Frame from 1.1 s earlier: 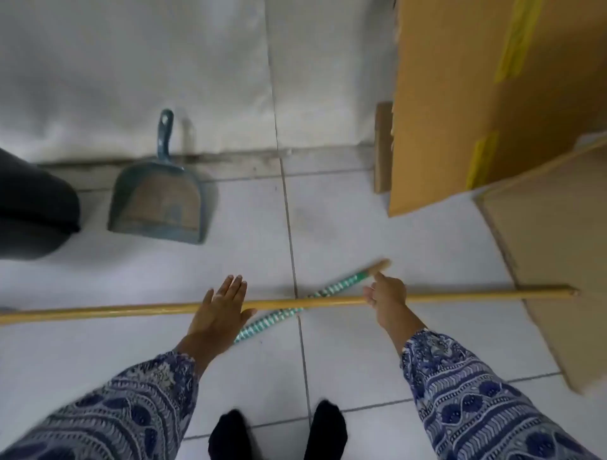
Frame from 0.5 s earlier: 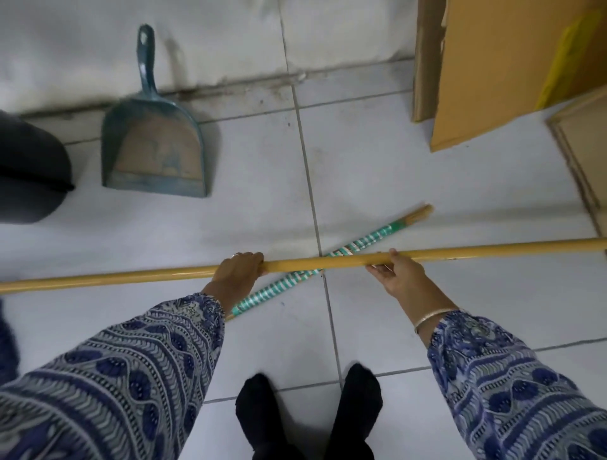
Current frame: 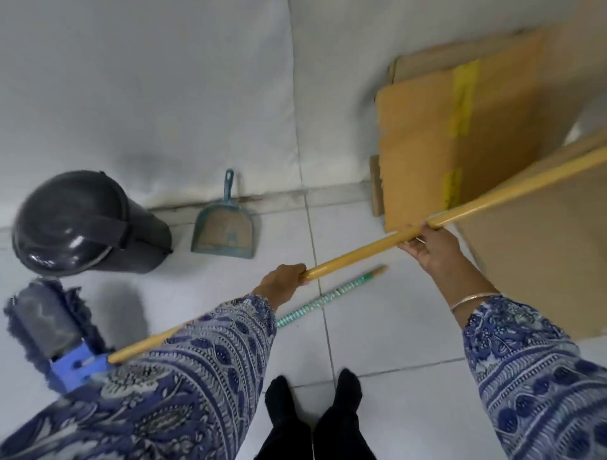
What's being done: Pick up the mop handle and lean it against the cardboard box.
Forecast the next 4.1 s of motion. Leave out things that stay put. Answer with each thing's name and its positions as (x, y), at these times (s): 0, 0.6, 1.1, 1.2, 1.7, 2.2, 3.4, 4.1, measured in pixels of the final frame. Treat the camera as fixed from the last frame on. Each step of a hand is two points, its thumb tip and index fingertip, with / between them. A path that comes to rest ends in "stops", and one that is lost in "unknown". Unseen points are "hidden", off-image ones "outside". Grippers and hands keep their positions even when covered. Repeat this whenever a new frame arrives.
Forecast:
blue mop with long yellow handle: (337, 264) hidden hidden hidden hidden hidden outside outside

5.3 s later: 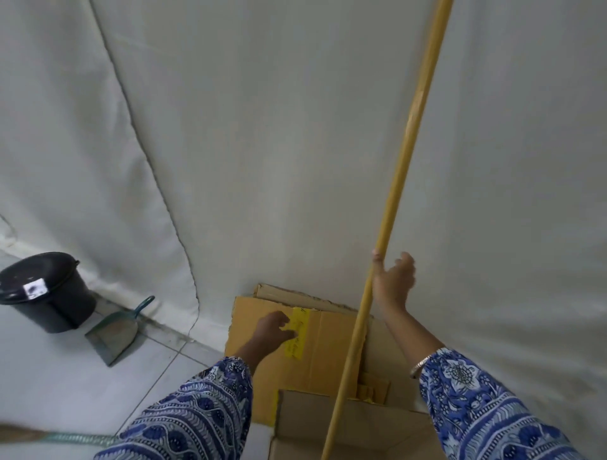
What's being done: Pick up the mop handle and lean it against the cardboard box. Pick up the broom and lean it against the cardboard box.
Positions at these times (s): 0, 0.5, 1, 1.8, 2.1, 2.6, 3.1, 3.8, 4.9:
blue mop with long yellow handle: (366, 302) (359, 325) stops
straw broom with green striped handle: (66, 437) (66, 437) (66, 437) (68, 437) (71, 415) (62, 357) outside outside (446, 429)
left hand: (295, 333)/(285, 322) (29, 323)/(30, 328) outside (55, 435)/(65, 428) (56, 415)/(61, 411) (57, 374)/(64, 366) outside outside (436, 457)/(434, 448)
right hand: (374, 252)/(401, 252) (153, 279)/(186, 281) (118, 333)/(138, 338) (120, 432)/(125, 437) (123, 401)/(126, 411) (106, 324)/(111, 328) (223, 447)/(221, 459) (441, 412)/(447, 408) (467, 385)/(466, 382)

